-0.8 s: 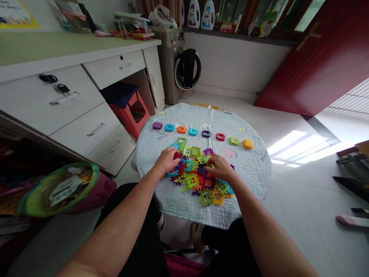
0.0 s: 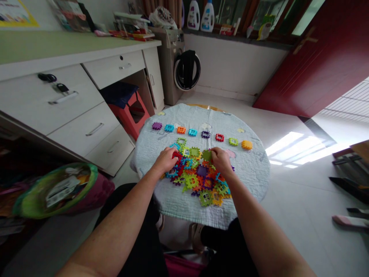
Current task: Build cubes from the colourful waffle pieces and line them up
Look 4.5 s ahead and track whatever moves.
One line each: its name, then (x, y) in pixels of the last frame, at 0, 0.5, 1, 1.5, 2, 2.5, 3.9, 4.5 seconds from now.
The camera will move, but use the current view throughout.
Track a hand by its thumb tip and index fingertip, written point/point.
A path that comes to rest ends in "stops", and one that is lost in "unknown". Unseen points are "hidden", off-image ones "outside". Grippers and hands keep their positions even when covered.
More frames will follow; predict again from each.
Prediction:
solid green waffle block: (207, 155) (205, 158) (204, 157) (203, 161) (202, 160) (202, 160) (199, 159) (197, 155)
left hand: (176, 158)/(179, 153) (177, 159)/(178, 155) (177, 159)/(179, 155) (177, 159)/(179, 155) (177, 159)/(178, 154) (177, 159)/(178, 155) (179, 154)/(182, 151) (193, 156)/(193, 152)
right hand: (212, 152)/(209, 153) (210, 160)/(208, 154) (210, 156)/(208, 159) (209, 157)/(207, 163) (214, 159)/(212, 154) (212, 164)/(210, 154) (202, 166)/(199, 155) (197, 164)/(194, 149)

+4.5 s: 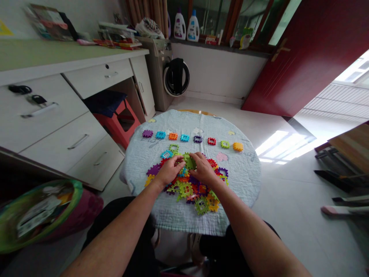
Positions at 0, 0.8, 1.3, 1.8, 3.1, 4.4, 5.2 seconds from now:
solid green waffle block: (190, 161) (187, 165) (187, 166) (206, 159) (246, 160) hidden (244, 161)
left hand: (185, 163)/(185, 159) (184, 163)/(186, 159) (192, 168)/(189, 160) (186, 164)/(183, 159) (178, 159)/(176, 156) (166, 154)/(164, 150) (166, 155)/(164, 151)
right hand: (191, 170)/(187, 156) (186, 174)/(187, 161) (186, 174)/(186, 161) (208, 165)/(205, 155) (247, 164)/(247, 155) unknown

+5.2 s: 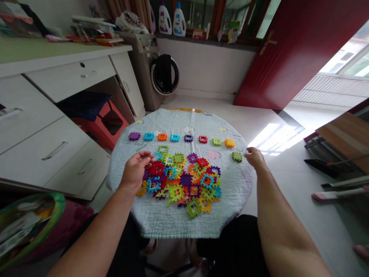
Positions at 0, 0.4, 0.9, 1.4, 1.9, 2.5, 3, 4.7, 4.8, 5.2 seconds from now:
solid green waffle block: (237, 157) (236, 156) (239, 152) (241, 148) hidden hidden (240, 149) stops
lime green waffle frame block: (217, 142) (217, 142) (217, 142) (217, 142) (217, 142) (217, 142) (217, 142) (213, 141) (210, 141) (207, 141)
left hand: (152, 158)/(150, 154) (155, 159)/(153, 154) (156, 158)/(154, 154) (156, 158)/(154, 154) (158, 157)/(156, 154) (158, 157)/(157, 154) (158, 157)/(157, 153) (160, 158)/(160, 155) stops
right hand: (245, 155)/(246, 150) (232, 154)/(241, 154) (235, 152)/(242, 152) (237, 148)/(245, 147) (232, 147)/(239, 139) (219, 146)/(215, 134) (200, 144)/(200, 139) (214, 147)/(212, 141) (211, 146)/(210, 140) (210, 145)/(206, 135)

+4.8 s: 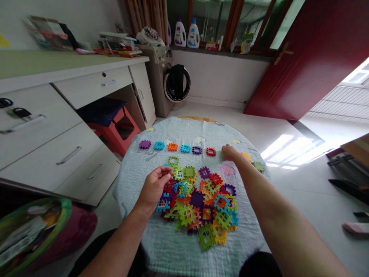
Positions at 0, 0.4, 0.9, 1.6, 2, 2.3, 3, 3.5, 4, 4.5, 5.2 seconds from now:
solid green waffle block: (259, 167) (259, 167) (259, 167) (259, 167) (256, 165) (250, 157) (252, 162) stops
yellow waffle block: (247, 157) (247, 157) (243, 157) (236, 156) stops
left hand: (173, 174)/(172, 170) (173, 175)/(172, 170) (175, 175)/(174, 171) (175, 175)/(173, 170) (177, 176)/(175, 171) (176, 175)/(173, 170) (174, 175)/(172, 170) (169, 179)/(170, 173) (161, 183)/(166, 176) (169, 190)/(169, 181) (170, 176)/(169, 175)
right hand: (224, 159)/(223, 152) (223, 158)/(219, 147) (243, 163)/(240, 155) (248, 160)/(244, 147) (259, 172)/(253, 163) (251, 163)/(247, 154) (254, 157)/(259, 148) (215, 207)/(209, 195) (226, 186)/(223, 179) (225, 188)/(222, 181) (218, 185)/(216, 181)

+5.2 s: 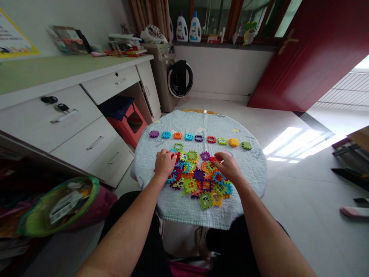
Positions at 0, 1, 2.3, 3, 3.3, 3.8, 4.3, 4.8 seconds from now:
red window waffle block: (214, 160) (200, 162) (196, 161) (199, 165) stops
left hand: (176, 155)/(175, 156) (174, 159)/(173, 153) (186, 164)/(189, 164) (191, 166)/(192, 166) (194, 168)/(196, 169) (198, 166)/(198, 166) (198, 165)/(198, 163) (198, 164)/(197, 162)
right hand: (214, 162)/(213, 159) (197, 166)/(197, 161) (193, 165)/(192, 161) (194, 170)/(191, 165) (196, 172)/(190, 165) (197, 173)/(191, 156) stops

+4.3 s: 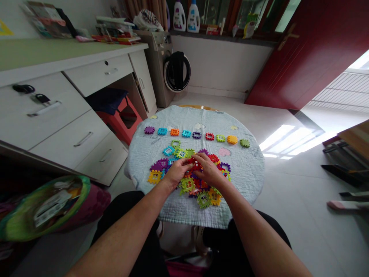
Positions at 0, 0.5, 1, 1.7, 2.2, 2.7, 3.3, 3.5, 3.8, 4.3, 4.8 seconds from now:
red window waffle block: (195, 164) (194, 163) (196, 163) (209, 136) stops
left hand: (197, 164)/(196, 161) (197, 163)/(195, 160) (198, 165)/(196, 161) (177, 149)/(176, 146) (172, 146)/(171, 143) (171, 146)/(171, 143) (170, 148)/(169, 145) (174, 152)/(171, 148) (176, 152)/(174, 149) (180, 153)/(177, 150) (181, 153)/(178, 150)
right hand: (196, 171)/(189, 157) (195, 169)/(190, 156) (196, 170)/(193, 158) (210, 142)/(210, 137) (209, 141)/(210, 135) (210, 140)/(210, 130) (232, 165)/(233, 158) (232, 169)/(231, 163) (226, 170)/(221, 166) (221, 168)/(217, 163) (210, 163)/(214, 154)

